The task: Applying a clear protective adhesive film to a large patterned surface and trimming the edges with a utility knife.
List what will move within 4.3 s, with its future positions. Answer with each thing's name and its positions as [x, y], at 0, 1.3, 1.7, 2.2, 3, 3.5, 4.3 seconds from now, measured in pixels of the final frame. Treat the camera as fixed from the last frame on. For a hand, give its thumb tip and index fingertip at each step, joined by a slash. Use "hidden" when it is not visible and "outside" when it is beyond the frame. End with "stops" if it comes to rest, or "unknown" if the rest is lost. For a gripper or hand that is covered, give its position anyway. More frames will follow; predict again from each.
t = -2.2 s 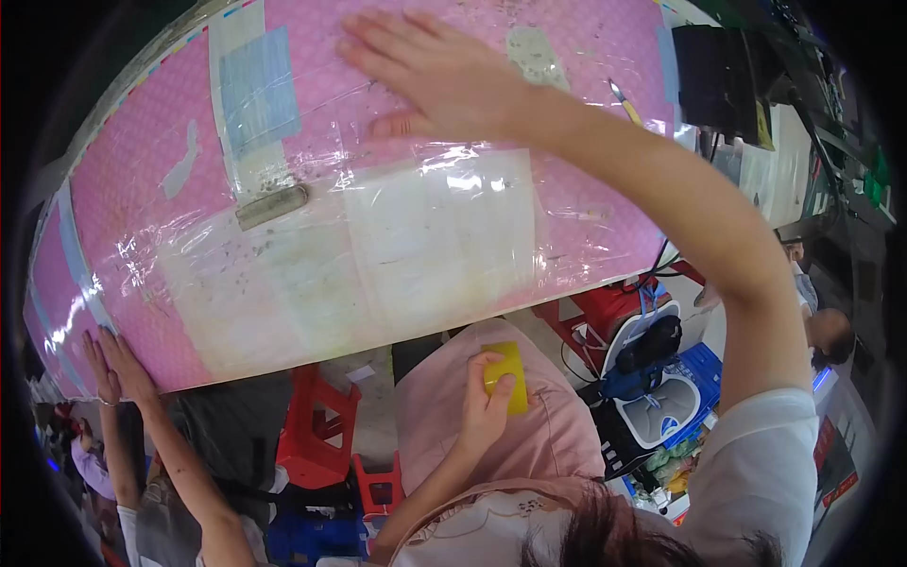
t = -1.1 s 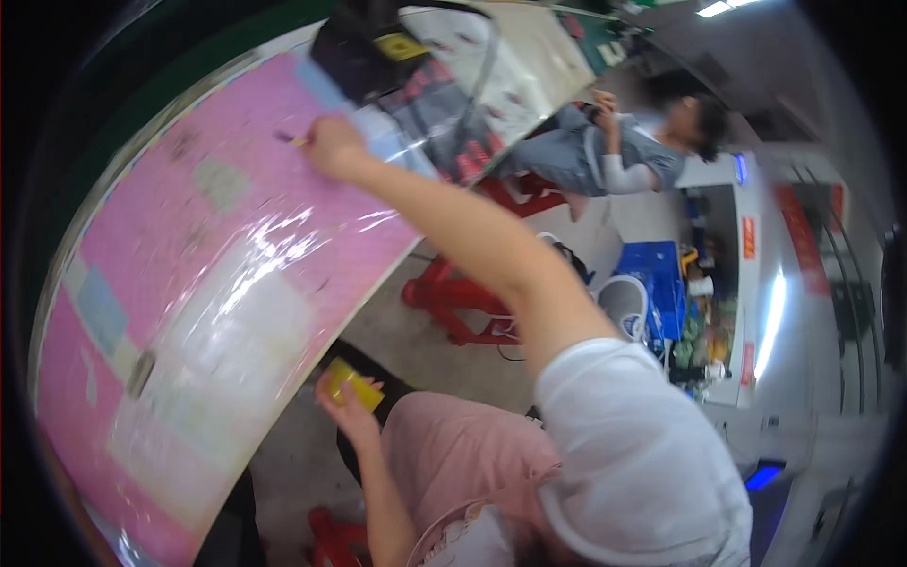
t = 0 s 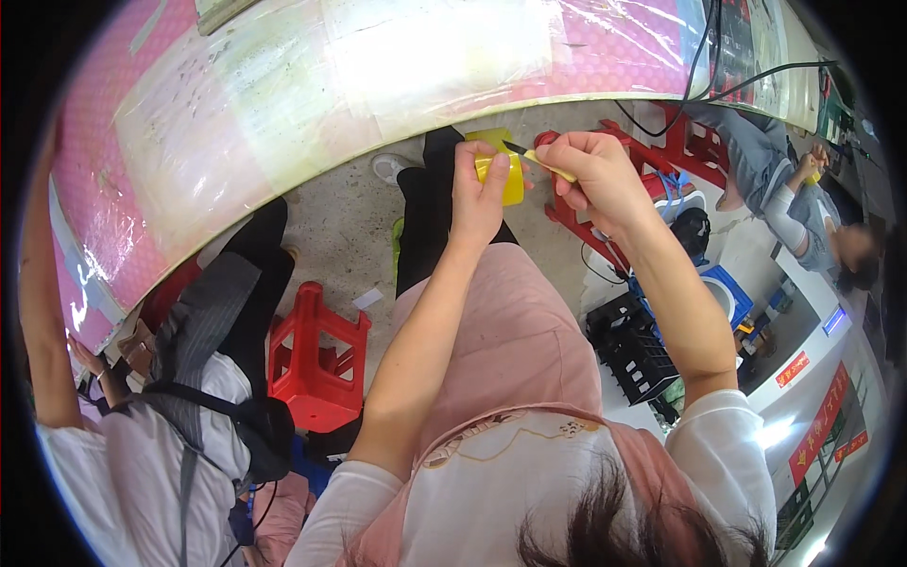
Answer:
yellowish clear tape roll: [496, 164] [377, 262] [399, 228] [445, 225] [525, 108] [497, 172] [451, 251]
yellow-handled utility knife: [539, 159] outside stops
left hand: [504, 154]/[496, 150] [372, 245]/[366, 247] [385, 209]/[379, 211] [432, 200]/[426, 197] [555, 116]/[530, 116] [538, 180]/[502, 164] [472, 279]/[421, 211]
right hand: [543, 150]/[546, 166] [568, 66]/[526, 55] [526, 138]/[480, 92] outside [568, 29]/[532, 27] [536, 133]/[540, 115] outside

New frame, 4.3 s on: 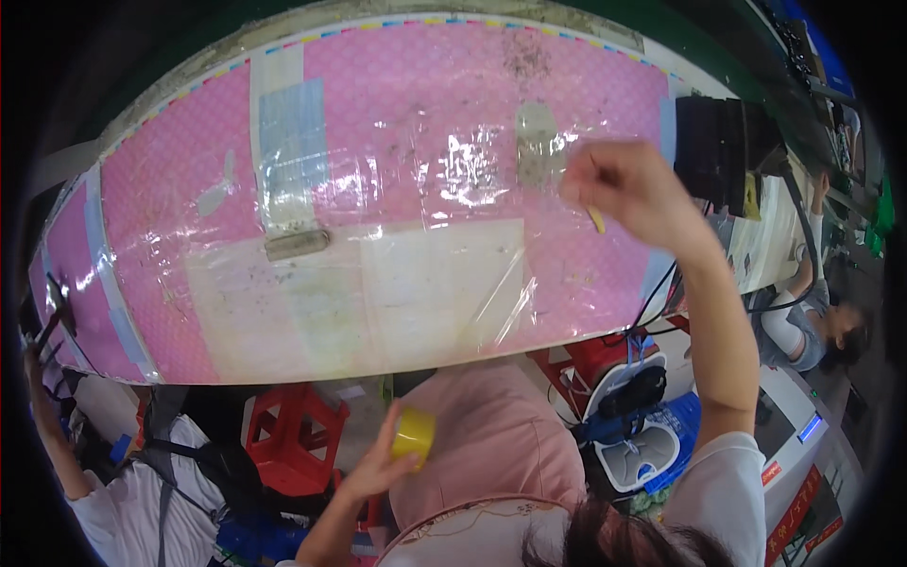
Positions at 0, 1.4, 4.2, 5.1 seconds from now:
yellowish clear tape roll: [412, 437] [516, 359] [480, 347] [488, 343]
left hand: [421, 457]/[398, 404] [534, 355]/[502, 310] [497, 347]/[478, 319] [495, 339]/[490, 325]
right hand: [570, 190]/[577, 186] outside [467, 382]/[483, 328] [542, 326]/[548, 320]

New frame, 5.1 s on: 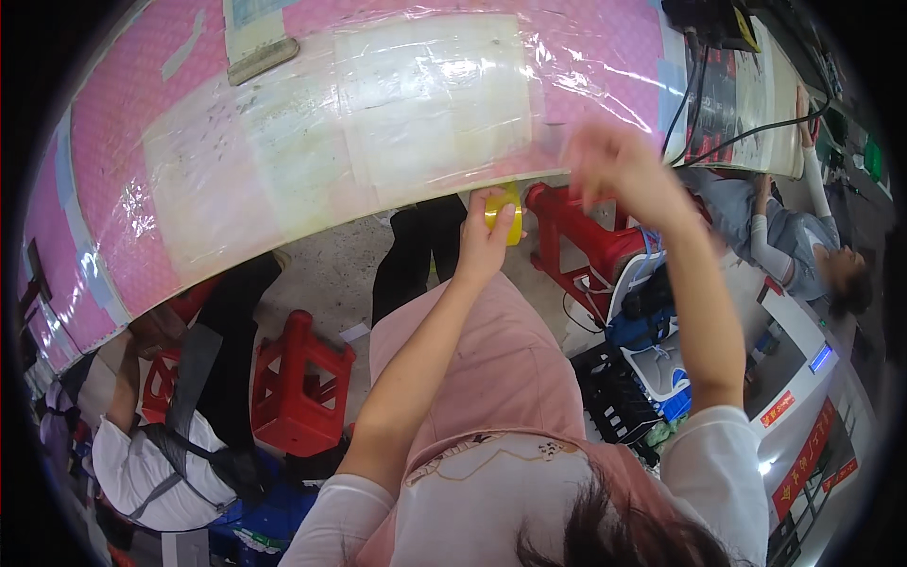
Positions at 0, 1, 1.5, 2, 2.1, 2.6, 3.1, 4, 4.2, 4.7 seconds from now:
yellowish clear tape roll: [503, 214] [400, 282] [399, 299] [386, 297] [393, 294] [396, 299] [382, 298] [416, 294] [423, 290] [428, 288]
left hand: [510, 206]/[502, 194] [393, 259]/[390, 261] [393, 269]/[390, 267] [375, 267]/[369, 257] [383, 265]/[377, 256] [387, 269]/[380, 262] [376, 269]/[372, 264] [414, 266]/[413, 264] [421, 264]/[420, 259] [427, 265]/[423, 261]
right hand: [570, 154]/[574, 153] [555, 143]/[564, 140] [532, 180]/[491, 166] [477, 210]/[441, 199] [496, 249]/[468, 231] [537, 162]/[578, 117] [545, 166]/[588, 126] [557, 146]/[595, 114] [551, 155]/[581, 116] [567, 85]/[608, 51]

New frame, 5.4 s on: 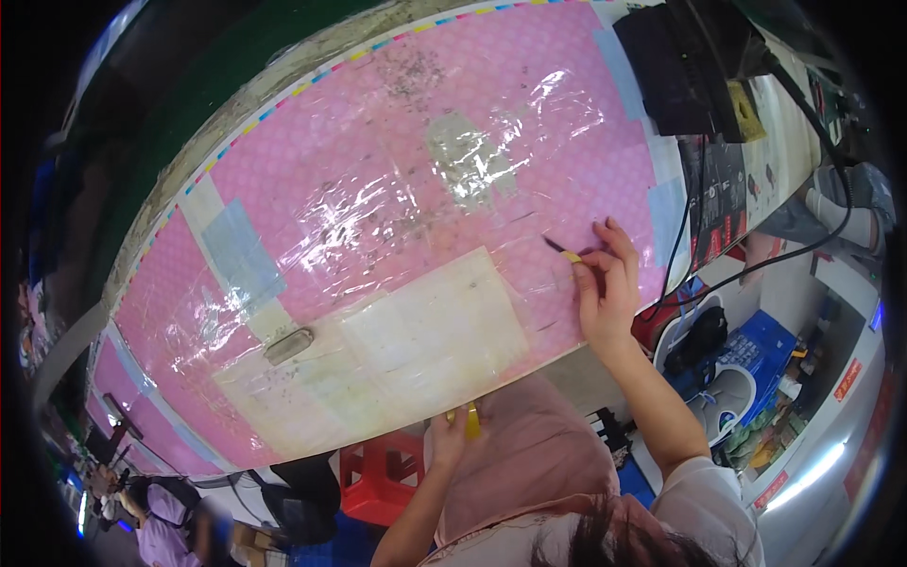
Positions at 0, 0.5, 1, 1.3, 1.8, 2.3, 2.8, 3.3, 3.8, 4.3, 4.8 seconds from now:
yellowish clear tape roll: [469, 420] [452, 427] [464, 426] [457, 434] [422, 454] [408, 458] [461, 494] [435, 514] [422, 517] [449, 510] [484, 465]
yellow-handled utility knife: [570, 255] [521, 302] stops
left hand: [462, 405]/[461, 399] [449, 420]/[446, 419] [464, 418]/[462, 416] [465, 429]/[461, 427] [453, 484]/[442, 475] [451, 489]/[438, 486] [472, 529]/[438, 460] [443, 533]/[418, 480] [432, 510]/[397, 483] [453, 504]/[434, 478] [486, 469]/[473, 439]
right hand: [581, 264]/[588, 258] [500, 253]/[497, 201] [369, 263]/[342, 201] [471, 311]/[462, 269] [544, 305]/[550, 287] [445, 487]/[431, 472] [463, 467]/[461, 459] [466, 333]/[468, 326] [461, 252]/[470, 251] [378, 180]/[389, 175] [284, 79]/[299, 68]

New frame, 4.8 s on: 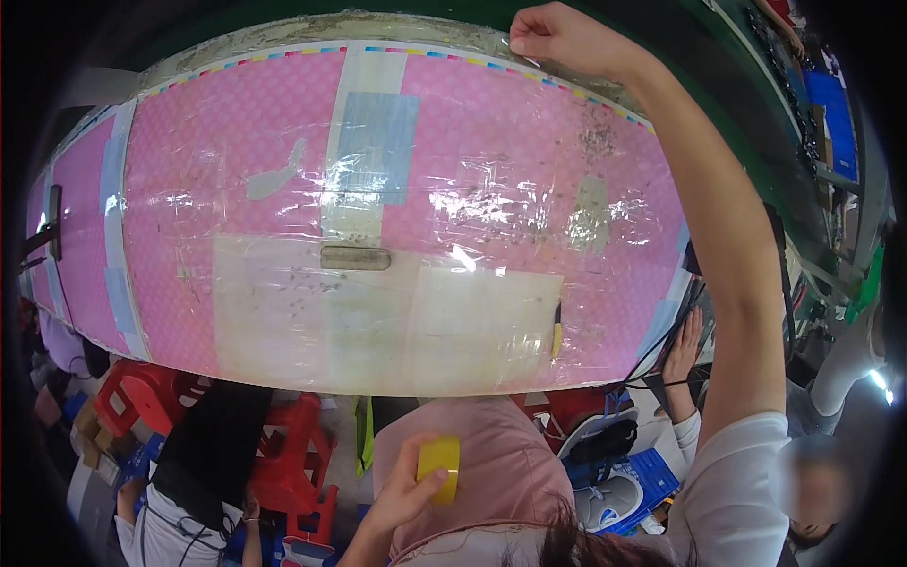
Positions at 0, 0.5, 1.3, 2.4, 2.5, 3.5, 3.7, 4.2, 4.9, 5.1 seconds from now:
yellowish clear tape roll: [438, 468] [438, 456] [443, 450] [436, 461] [438, 461] [438, 452] [441, 463] [443, 455] [436, 421] [436, 413]
left hand: [442, 471]/[433, 440] [441, 450]/[433, 427] [446, 445]/[437, 420] [441, 458]/[431, 430] [443, 457]/[433, 429] [442, 444]/[429, 419] [444, 456]/[432, 429] [448, 441]/[438, 418] [446, 408]/[436, 389] [447, 397]/[430, 367]
right hand: [511, 51]/[521, 53] [494, 38]/[504, 41] [490, 43]/[505, 40] [512, 43]/[547, 34] [516, 42]/[544, 32] [421, 71]/[420, 8] [396, 70]/[388, 14] [382, 150]/[365, 75] [386, 321]/[423, 239] [402, 410]/[427, 350]

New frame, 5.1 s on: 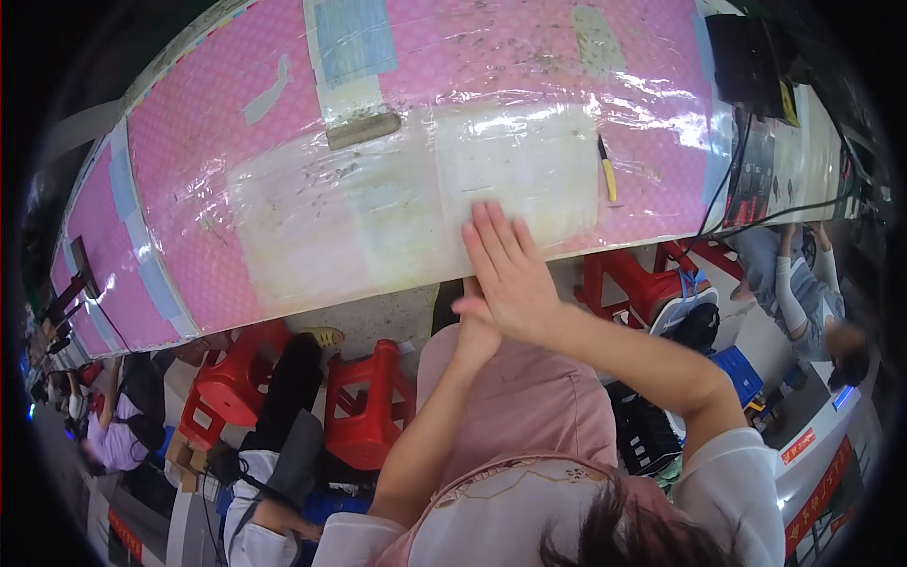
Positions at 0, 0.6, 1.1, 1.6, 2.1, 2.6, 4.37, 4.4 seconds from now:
yellowish clear tape roll: [501, 306] [500, 282] [491, 274] [492, 274] [477, 280] [407, 320] [464, 352] [470, 354]
yellow-handled utility knife: [608, 169] [611, 161] [527, 309] [515, 284] [598, 123] [587, 126] stops
left hand: [508, 284]/[484, 256] [507, 257]/[503, 248] [503, 259]/[490, 242] [498, 256]/[496, 242] [477, 261]/[474, 256] [411, 309]/[406, 308] [483, 370]/[478, 365] [485, 368]/[479, 361]
right hand: [459, 301]/[468, 225] [610, 180]/[618, 182] [538, 306]/[534, 310] [519, 279]/[519, 289] [615, 130]/[628, 121] [524, 274]/[495, 250] [539, 235]/[535, 223] [535, 234]/[528, 220]

